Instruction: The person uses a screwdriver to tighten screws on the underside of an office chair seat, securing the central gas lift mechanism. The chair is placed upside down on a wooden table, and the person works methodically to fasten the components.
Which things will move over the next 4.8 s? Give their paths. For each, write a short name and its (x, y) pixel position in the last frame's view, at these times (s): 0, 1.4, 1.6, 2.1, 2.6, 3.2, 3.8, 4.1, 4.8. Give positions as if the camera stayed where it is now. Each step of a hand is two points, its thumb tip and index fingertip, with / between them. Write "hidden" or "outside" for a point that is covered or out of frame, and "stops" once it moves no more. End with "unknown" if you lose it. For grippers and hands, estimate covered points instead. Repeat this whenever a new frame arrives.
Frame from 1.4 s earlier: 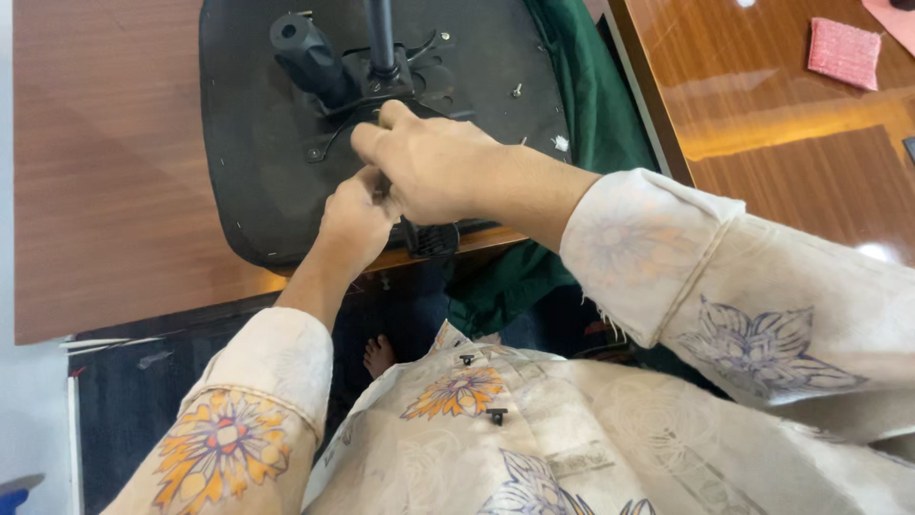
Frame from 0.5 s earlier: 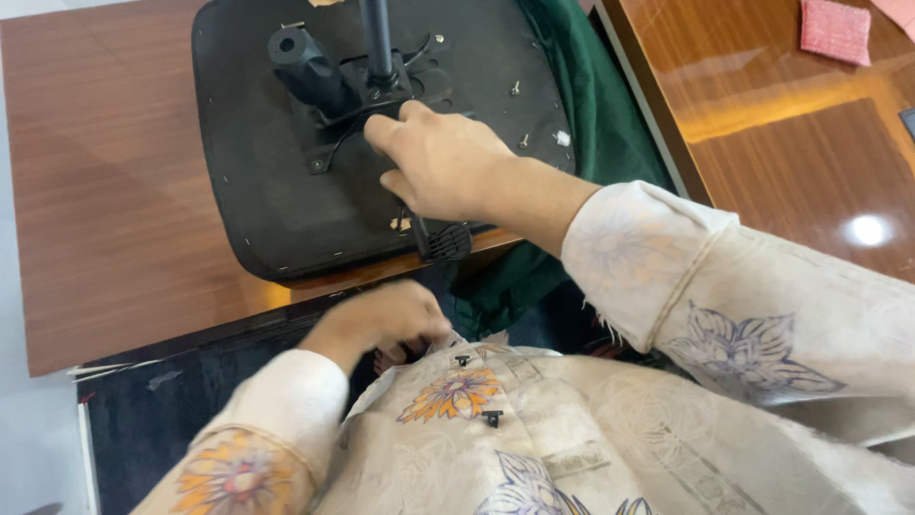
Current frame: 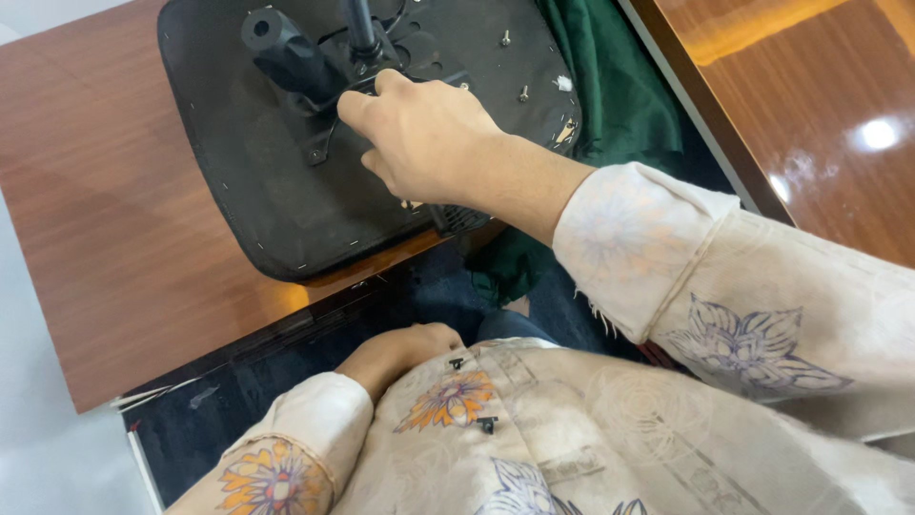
black-handled screwdriver: hidden (369, 158) (381, 178) (375, 193) (358, 204) (354, 188) (349, 168) (346, 156) hidden
left hand: (468, 366)/(462, 357) (378, 196)/(353, 171) (391, 197)/(380, 189) (391, 224)/(378, 205) (385, 230)/(374, 202) (380, 232)/(367, 197) (348, 236)/(336, 206) (330, 237)/(318, 206) (379, 168)/(370, 158)
right hand: (377, 160)/(364, 118) (387, 169)/(370, 134) (390, 184)/(367, 143) (373, 183)/(341, 144) (347, 196)/(332, 170) (322, 188)/(309, 150) (330, 172)/(319, 137) (370, 160)/(331, 139) (343, 181)/(337, 148)

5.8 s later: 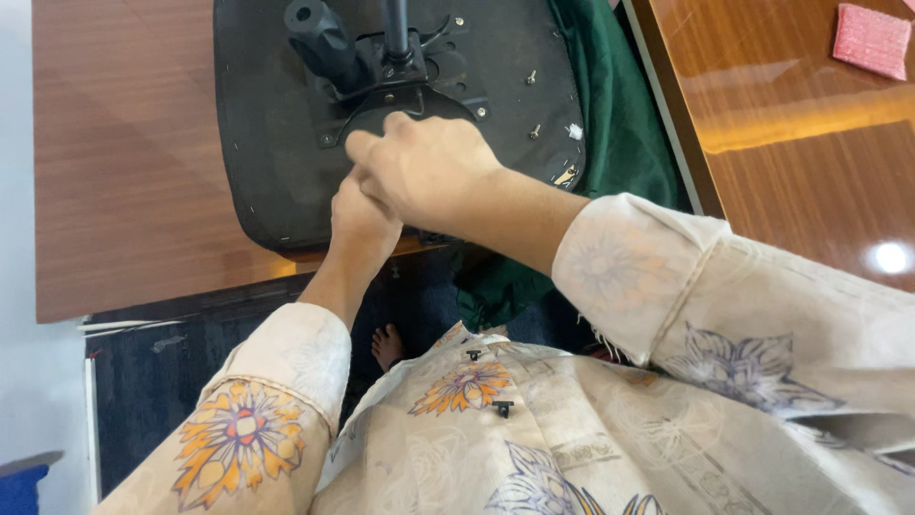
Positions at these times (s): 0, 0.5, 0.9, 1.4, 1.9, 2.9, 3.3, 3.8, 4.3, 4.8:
left hand: (406, 184)/(392, 167) (413, 192)/(399, 162) (409, 195)/(403, 174) (411, 196)/(388, 155) (413, 195)/(399, 158) (401, 194)/(408, 165) stops
right hand: (371, 186)/(375, 158) (390, 173)/(403, 145) (388, 192)/(389, 153) (383, 178)/(390, 157) (388, 181)/(382, 152) (385, 180)/(395, 157) (387, 188)/(390, 157) (388, 188)/(385, 151) (396, 198)/(391, 154) (391, 189)/(393, 155)

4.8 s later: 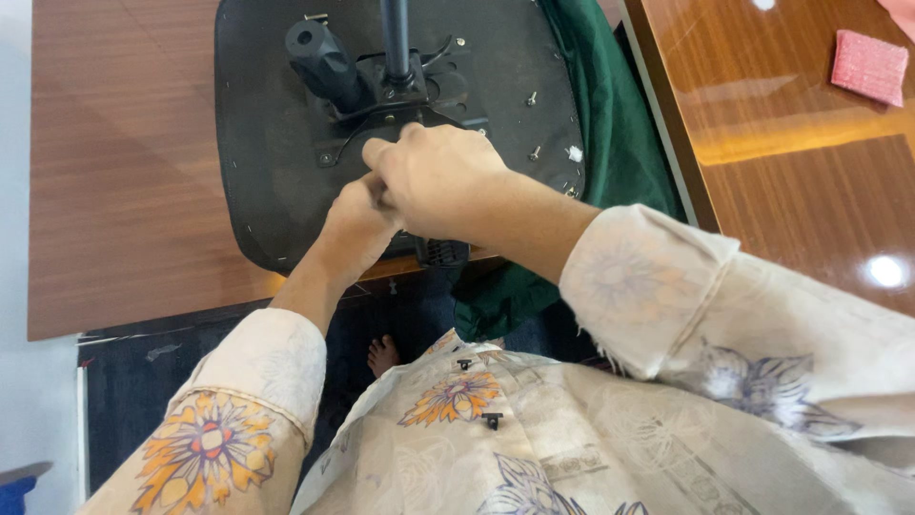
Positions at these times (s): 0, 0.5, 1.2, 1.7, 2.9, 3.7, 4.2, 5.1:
left hand: (411, 201)/(409, 177) (409, 201)/(412, 183) (397, 211)/(409, 202) (401, 201)/(406, 188) (402, 200)/(404, 198) (408, 208)/(407, 200) (408, 210)/(405, 195) (410, 191)/(413, 182)

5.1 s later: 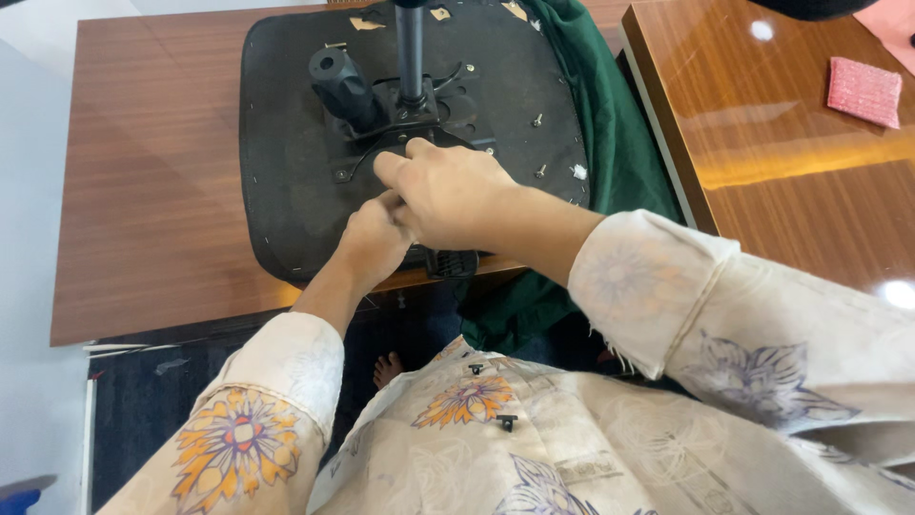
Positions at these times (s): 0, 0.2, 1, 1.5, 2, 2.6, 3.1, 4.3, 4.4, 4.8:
black office chair seat with gas lift: (412, 123) (412, 123) (412, 123) (374, 110) (358, 120) (310, 140) (266, 155) (190, 163) stops
black-handled screwdriver: (396, 212) (397, 215) (438, 175) (471, 144) (525, 184) (498, 186) (458, 191) (331, 168) (323, 163) (315, 159)
left hand: (418, 209)/(421, 200) (420, 220)/(422, 200) (418, 235)/(424, 215) (404, 221)/(385, 227) (397, 233)/(387, 248) (304, 245)/(297, 256) (209, 247)/(189, 235) (285, 233)/(285, 194) (318, 239)/(312, 195) (333, 259)/(322, 208)
right hand: (403, 221)/(400, 184) (406, 223)/(400, 183) (386, 233)/(370, 196) (498, 121)/(523, 93) (544, 158)/(567, 142) (518, 162)/(541, 145) (475, 166)/(498, 150) (338, 159)/(340, 117) (325, 161)/(321, 120) (317, 172)/(310, 131)

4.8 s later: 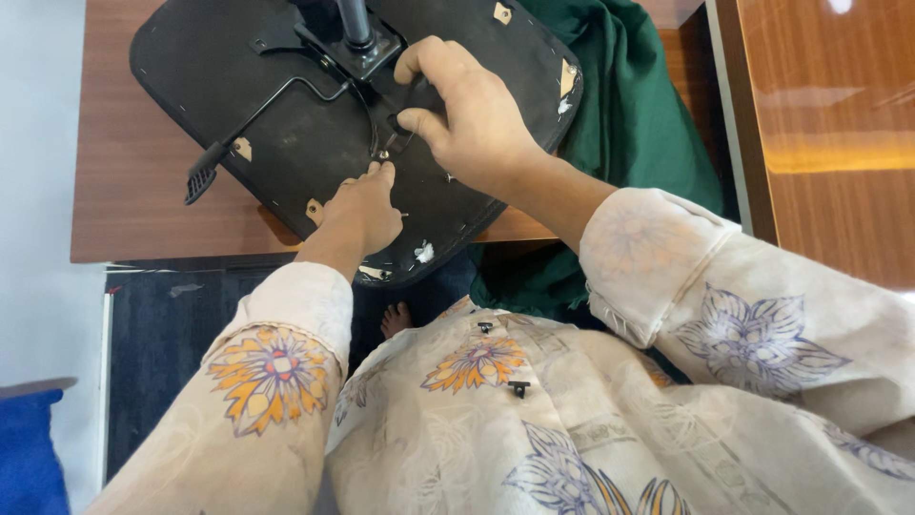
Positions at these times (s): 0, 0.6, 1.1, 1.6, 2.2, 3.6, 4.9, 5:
black-handled screwdriver: (412, 109) (389, 124) (388, 153) (381, 125) (388, 128) (392, 140) stops
left hand: (393, 214)/(385, 162) (397, 217)/(388, 175) (405, 158)/(394, 135) (402, 148)/(395, 127) (410, 147)/(406, 137) (410, 145)/(397, 121) (407, 143)/(403, 126) (403, 145)/(400, 122)
right hand: (411, 122)/(413, 79) (399, 148)/(384, 110) (378, 133)/(401, 100) (370, 149)/(392, 108) (374, 140)/(399, 103) (407, 150)/(382, 130) (377, 133)/(410, 96) (385, 131)/(409, 97)

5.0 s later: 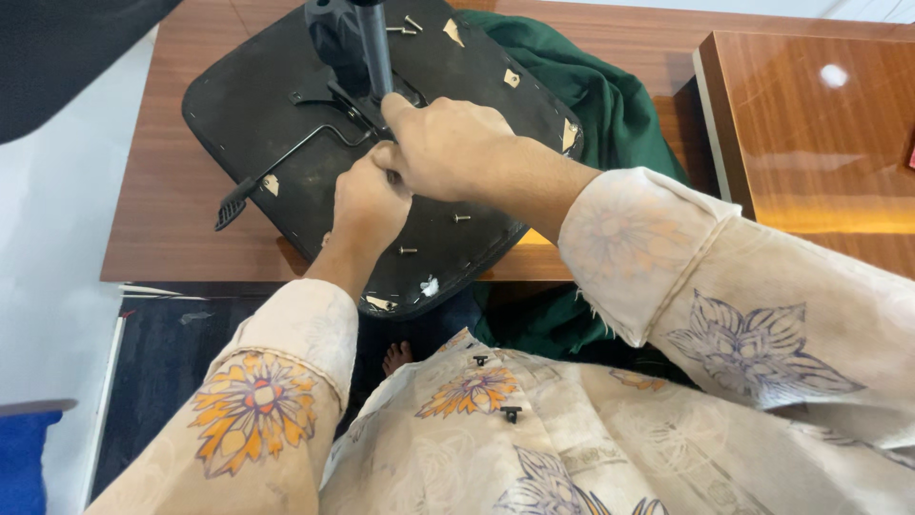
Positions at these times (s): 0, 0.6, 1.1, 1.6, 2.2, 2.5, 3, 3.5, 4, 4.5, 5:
left hand: (406, 177)/(404, 157) (407, 177)/(399, 164) (407, 175)/(395, 162) (392, 169)/(385, 153) (399, 167)/(394, 144) stops
right hand: (386, 162)/(410, 131) (375, 157)/(406, 126) (378, 173)/(385, 144) (382, 177)/(368, 150) (382, 162)/(378, 132) (389, 157)/(397, 124) (380, 150)/(398, 125) (369, 147)/(404, 116) (374, 151)/(391, 125) (384, 163)/(386, 136) (392, 179)/(378, 147)

